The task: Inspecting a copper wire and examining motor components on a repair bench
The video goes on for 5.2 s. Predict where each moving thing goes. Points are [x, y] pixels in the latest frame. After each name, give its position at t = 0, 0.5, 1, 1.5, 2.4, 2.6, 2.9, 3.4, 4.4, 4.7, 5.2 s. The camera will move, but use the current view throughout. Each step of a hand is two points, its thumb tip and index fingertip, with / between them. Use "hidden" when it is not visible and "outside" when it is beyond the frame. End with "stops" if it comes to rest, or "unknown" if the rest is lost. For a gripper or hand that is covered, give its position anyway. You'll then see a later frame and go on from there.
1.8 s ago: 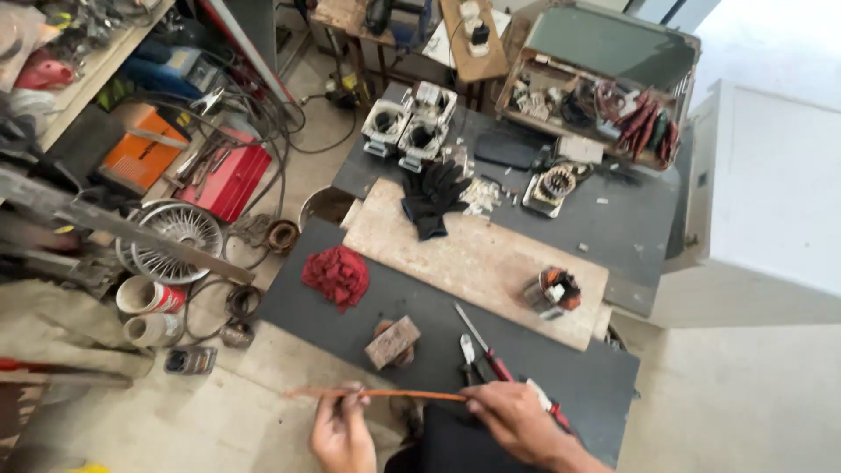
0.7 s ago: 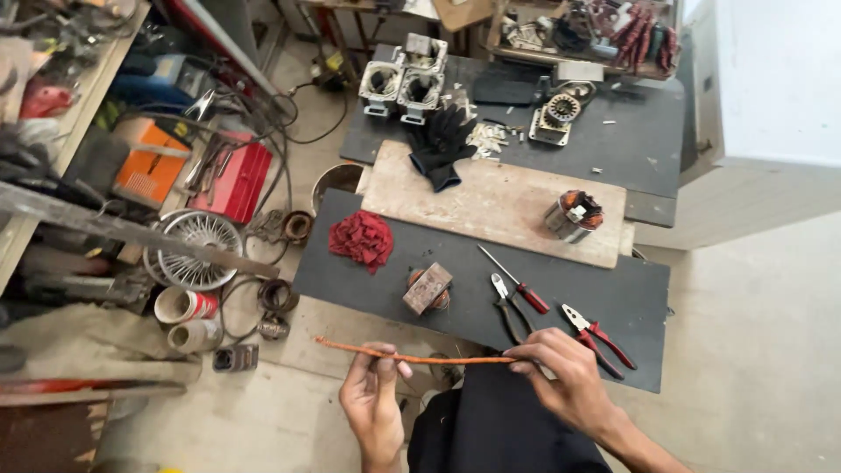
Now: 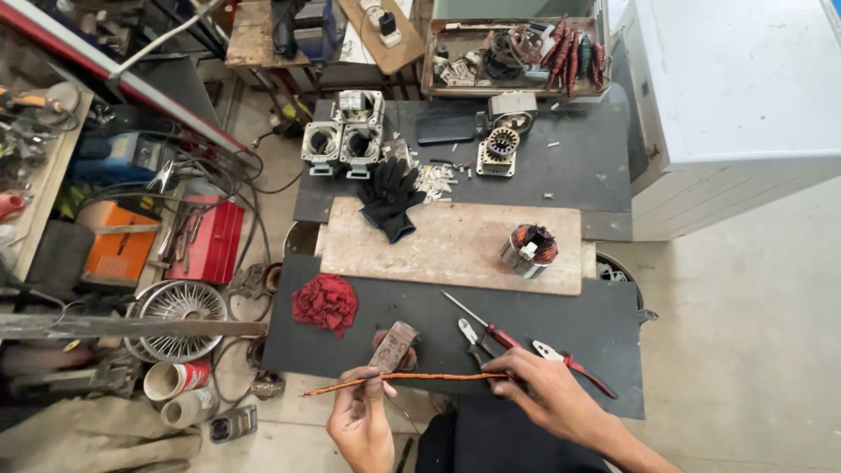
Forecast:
twisted copper wire: [410, 376] [449, 337] [423, 344] [441, 422] outside outside [769, 407] [751, 344] [636, 276] [629, 266] [597, 253]
left hand: [372, 378]/[377, 373] [418, 333]/[421, 337] [390, 368]/[388, 362] [417, 455]/[420, 446] outside outside [714, 432]/[705, 421] [722, 380]/[694, 371] [630, 311]/[614, 311] [621, 315]/[623, 310] [587, 309]/[591, 305]
right hand: [495, 385]/[486, 372] [538, 320]/[529, 328] [502, 302]/[498, 297] [507, 343]/[499, 342] outside outside/[822, 449] outside outside/[824, 290] [651, 190]/[646, 198] [641, 184]/[626, 184] [597, 154]/[585, 170]

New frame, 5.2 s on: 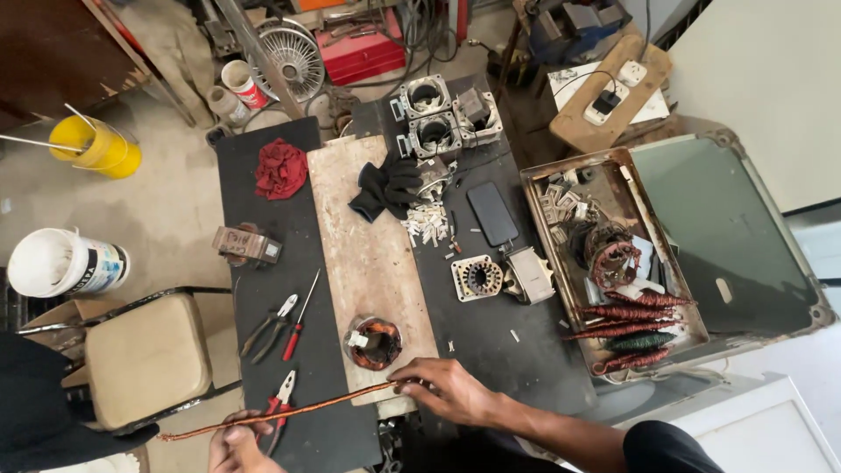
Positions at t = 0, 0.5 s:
twisted copper wire: [289, 413] [304, 389]
right hand: [404, 386]/[391, 378] [421, 346]/[416, 330]

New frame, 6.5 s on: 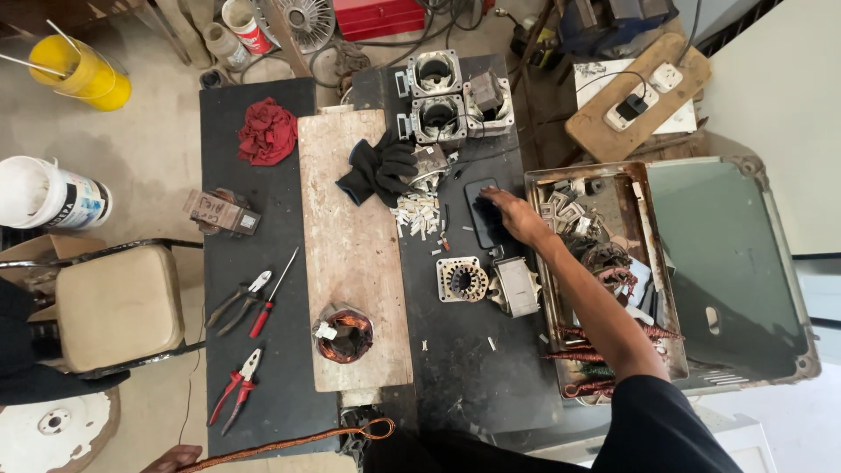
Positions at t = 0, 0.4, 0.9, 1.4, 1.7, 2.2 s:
right hand: [498, 206]/[480, 197] [497, 204]/[480, 196] [496, 197]/[483, 190] [499, 194]/[490, 191] [507, 199]/[485, 188] [518, 199]/[492, 183]

